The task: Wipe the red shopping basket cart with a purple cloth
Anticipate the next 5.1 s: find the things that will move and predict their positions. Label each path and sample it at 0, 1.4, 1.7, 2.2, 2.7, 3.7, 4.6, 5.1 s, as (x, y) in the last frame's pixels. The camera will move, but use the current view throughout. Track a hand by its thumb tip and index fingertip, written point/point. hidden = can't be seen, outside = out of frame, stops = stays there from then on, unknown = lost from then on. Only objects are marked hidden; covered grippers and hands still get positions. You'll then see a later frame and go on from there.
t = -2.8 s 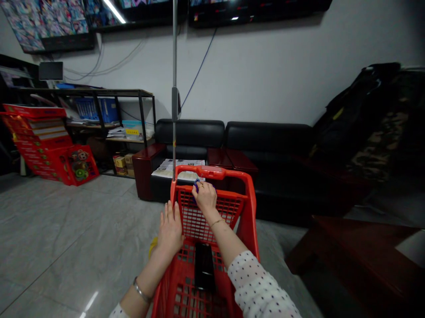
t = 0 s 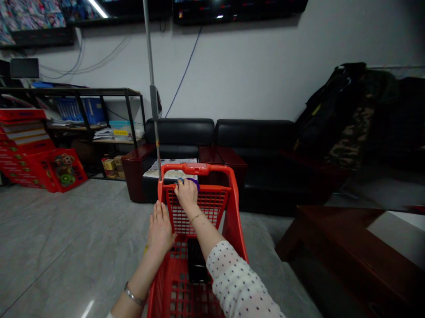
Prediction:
red shopping basket cart: (196, 242) (195, 245) (196, 243) (197, 242) (194, 232) (198, 235) (195, 242) (194, 245)
purple cloth: (194, 185) (197, 183) (182, 183) (210, 186) (173, 178) (231, 183) (232, 233) (233, 236)
left hand: (171, 231)/(165, 202) (173, 230)/(167, 201) (172, 230)/(165, 202) (172, 230)/(167, 203) (169, 229)/(164, 202) (171, 206)/(163, 185) stops
right hand: (180, 185)/(182, 183) (196, 184)/(197, 182) (180, 185)/(182, 182) (211, 183)/(211, 181) (164, 188)/(164, 183) (224, 192)/(229, 185) (229, 238)/(227, 223) (232, 242)/(223, 235)

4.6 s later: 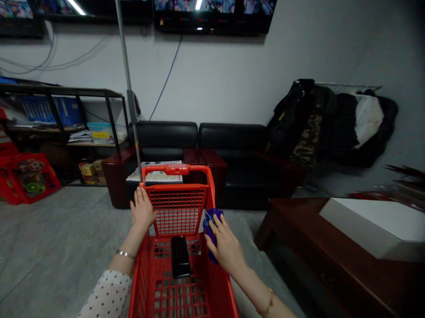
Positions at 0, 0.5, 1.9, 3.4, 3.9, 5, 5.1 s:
red shopping basket cart: (178, 241) (177, 244) (177, 245) (178, 239) (178, 229) (180, 222) (179, 222)
purple cloth: (212, 228) (212, 230) (224, 286) (210, 212) (202, 170) (174, 163) (162, 166)
right hand: (209, 233)/(207, 220) (211, 237)/(203, 231) (216, 292)/(210, 283) (211, 215)/(206, 206) (200, 173)/(202, 169) (172, 162)/(174, 162) (161, 166)/(164, 165)

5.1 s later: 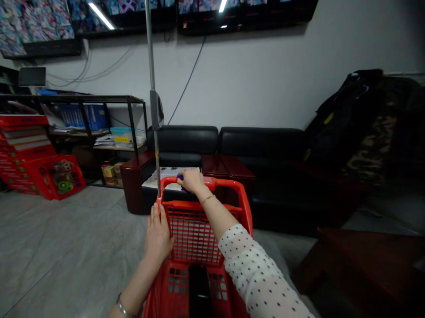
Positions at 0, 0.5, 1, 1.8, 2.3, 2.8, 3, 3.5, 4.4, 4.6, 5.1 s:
red shopping basket cart: (199, 254) (198, 254) (199, 254) (202, 251) (206, 253) (190, 249) (183, 249) (182, 244) (191, 236) (190, 239) (186, 232)
purple cloth: (181, 178) (191, 177) (212, 182) (214, 179) (237, 180) (249, 184) (252, 195) (257, 236) (233, 207) (213, 216) (211, 215)
left hand: (168, 233)/(162, 204) (169, 234)/(164, 205) (171, 232)/(163, 204) (169, 229)/(165, 202) (179, 217)/(176, 191) (203, 200)/(193, 189) (240, 216)/(226, 203) (226, 242)/(220, 221) (200, 246)/(195, 223) (189, 228)/(183, 216) (181, 215)/(178, 206)
right hand: (180, 177)/(183, 176) (190, 175)/(194, 175) (214, 173)/(216, 177) (213, 175)/(215, 174) (234, 181)/(237, 178) (249, 185)/(255, 184) (255, 190)/(259, 190) (251, 221)/(255, 218) (228, 206)/(225, 203) (212, 211)/(213, 209) (212, 215)/(209, 207)

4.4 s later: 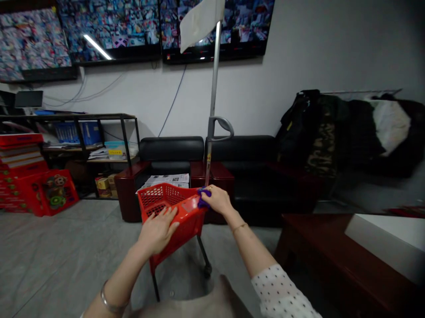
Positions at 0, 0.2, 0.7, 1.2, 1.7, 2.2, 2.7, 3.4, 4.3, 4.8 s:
purple cloth: (204, 197) (189, 204) (187, 204) (203, 196) (184, 198) (181, 200) (175, 202) (209, 194) (188, 200) (191, 208)
left hand: (178, 223)/(176, 210) (171, 213)/(168, 207) (166, 205)/(164, 201) (165, 205)/(163, 201) (168, 201)/(166, 200) (162, 203)/(164, 200) (162, 206)/(165, 203) (163, 204)/(164, 202) (160, 206)/(162, 203) (164, 201)/(166, 194)
right hand: (200, 196)/(199, 195) (188, 200)/(189, 199) (188, 203)/(186, 198) (202, 195)/(200, 191) (183, 201)/(183, 193) (179, 208)/(178, 199) (171, 211)/(169, 202) (210, 193)/(209, 188) (185, 196)/(186, 196) (190, 202)/(191, 201)

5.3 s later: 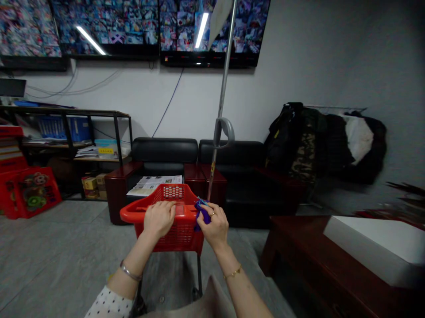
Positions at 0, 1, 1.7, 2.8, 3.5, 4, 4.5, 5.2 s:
red shopping basket cart: (171, 221) (170, 221) (170, 220) (170, 218) (168, 223) (168, 224) (179, 226) (182, 230)
purple cloth: (203, 215) (216, 159) (215, 165) (217, 155) (219, 192) (200, 216) (206, 210) (226, 225)
left hand: (173, 206)/(175, 203) (179, 212)/(176, 212) (180, 211)/(178, 211) (179, 212)/(178, 211) (177, 213)/(177, 210) (176, 211)/(175, 207) (180, 218)/(173, 206) (184, 218)/(185, 214)
right hand: (203, 214)/(201, 206) (213, 155)/(228, 147) (208, 166)/(222, 159) (212, 154)/(226, 149) (212, 192)/(221, 184) (193, 215)/(199, 216) (199, 211)/(202, 208) (221, 226)/(221, 223)

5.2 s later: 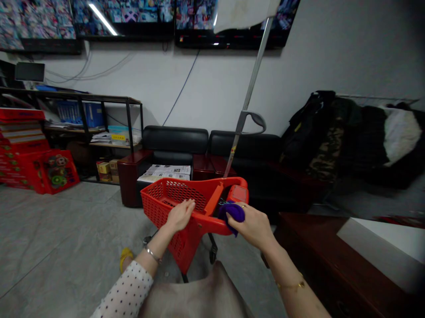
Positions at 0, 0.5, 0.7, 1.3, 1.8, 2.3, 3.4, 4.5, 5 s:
red shopping basket cart: (189, 215) (192, 211) (192, 213) (196, 217) (195, 227) (188, 233) (184, 238) (183, 244) (184, 242)
purple cloth: (234, 214) (246, 193) (235, 197) (216, 212) (224, 217) (213, 211) (214, 182) (195, 192) (168, 189)
left hand: (191, 204)/(193, 201) (193, 212)/(184, 211) (190, 217)/(187, 213) (186, 238)/(183, 241) (204, 273)/(200, 258) (171, 207)/(160, 190) (160, 216)/(152, 197) (157, 224)/(153, 203) (157, 224)/(154, 204)
right hand: (228, 214)/(228, 211) (241, 196)/(248, 196) (232, 197)/(239, 196) (211, 207)/(215, 210) (218, 214)/(221, 216) (214, 221)/(212, 207) (209, 187)/(214, 181) (190, 194)/(196, 189) (162, 190)/(169, 188)

